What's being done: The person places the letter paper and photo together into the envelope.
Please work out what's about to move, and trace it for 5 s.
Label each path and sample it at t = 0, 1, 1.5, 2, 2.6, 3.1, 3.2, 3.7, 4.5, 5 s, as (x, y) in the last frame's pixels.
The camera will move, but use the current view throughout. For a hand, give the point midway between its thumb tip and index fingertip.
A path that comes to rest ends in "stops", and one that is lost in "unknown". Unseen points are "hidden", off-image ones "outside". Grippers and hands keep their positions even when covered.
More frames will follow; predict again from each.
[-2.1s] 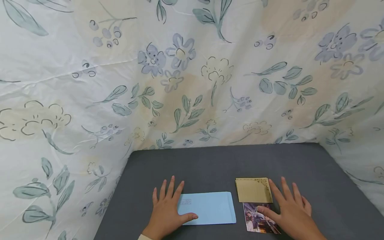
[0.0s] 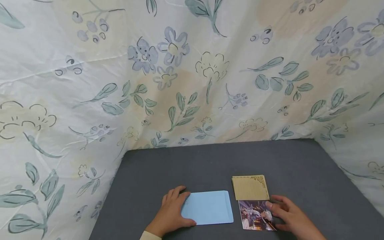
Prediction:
purple illustrated photo: (257, 215) (253, 215) (252, 214) (251, 212) (248, 209) (243, 210) (243, 210) (241, 210) (237, 208) (236, 208)
right hand: (272, 201) (268, 210) (266, 209) (267, 209) (263, 205) (257, 207) (256, 207) (256, 206) (251, 206) (251, 206)

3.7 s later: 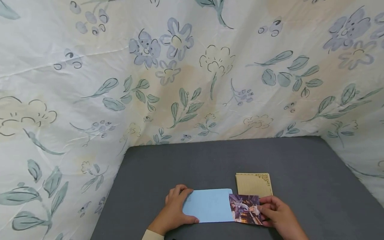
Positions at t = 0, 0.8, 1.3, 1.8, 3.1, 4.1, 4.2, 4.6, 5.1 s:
purple illustrated photo: (245, 209) (241, 207) (240, 207) (239, 207) (237, 207) stops
right hand: (261, 205) (256, 205) (256, 205) (253, 205) (250, 206) (247, 206) (246, 206) (245, 207) (243, 207)

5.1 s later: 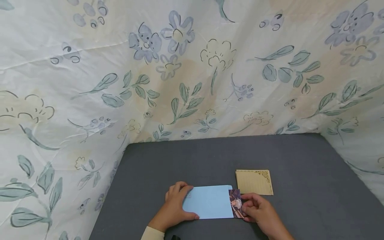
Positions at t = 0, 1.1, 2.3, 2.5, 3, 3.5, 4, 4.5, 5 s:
purple illustrated photo: (235, 203) (233, 201) (231, 200) (230, 200) (230, 200) (229, 194) hidden hidden hidden
right hand: (243, 204) (239, 203) (235, 202) (234, 202) (234, 203) (232, 203) (231, 203) (231, 201) (235, 193)

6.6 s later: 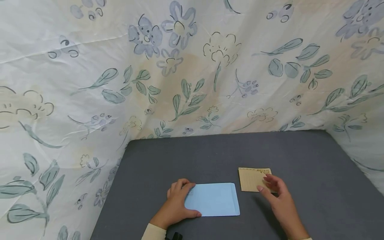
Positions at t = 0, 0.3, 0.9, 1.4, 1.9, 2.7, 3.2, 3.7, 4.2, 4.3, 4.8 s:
right hand: (264, 180) (270, 180) (271, 179) (271, 179) (273, 181) (275, 179) (271, 183) (268, 183) stops

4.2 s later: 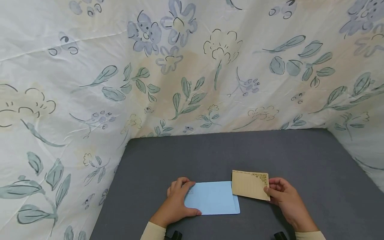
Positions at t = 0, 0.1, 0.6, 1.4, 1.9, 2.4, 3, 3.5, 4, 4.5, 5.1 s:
folded tan letter paper: (251, 185) (251, 185) (252, 186) (252, 194) (254, 195) (253, 196) (251, 198) (249, 194) (247, 194) (246, 194) (244, 193)
right hand: (267, 185) (267, 186) (268, 187) (267, 193) (268, 193) (267, 193) (264, 196) (265, 191) (262, 190) (261, 191) (258, 191)

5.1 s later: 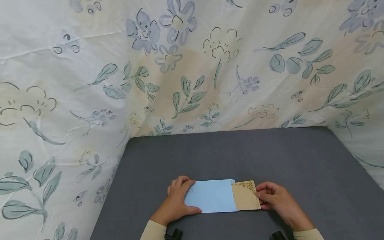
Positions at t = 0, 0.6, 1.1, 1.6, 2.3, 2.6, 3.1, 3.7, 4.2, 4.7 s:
right hand: (257, 193) (255, 194) (252, 194) (252, 194) (250, 194) (248, 194) (246, 193) (243, 196) (241, 196) (241, 193)

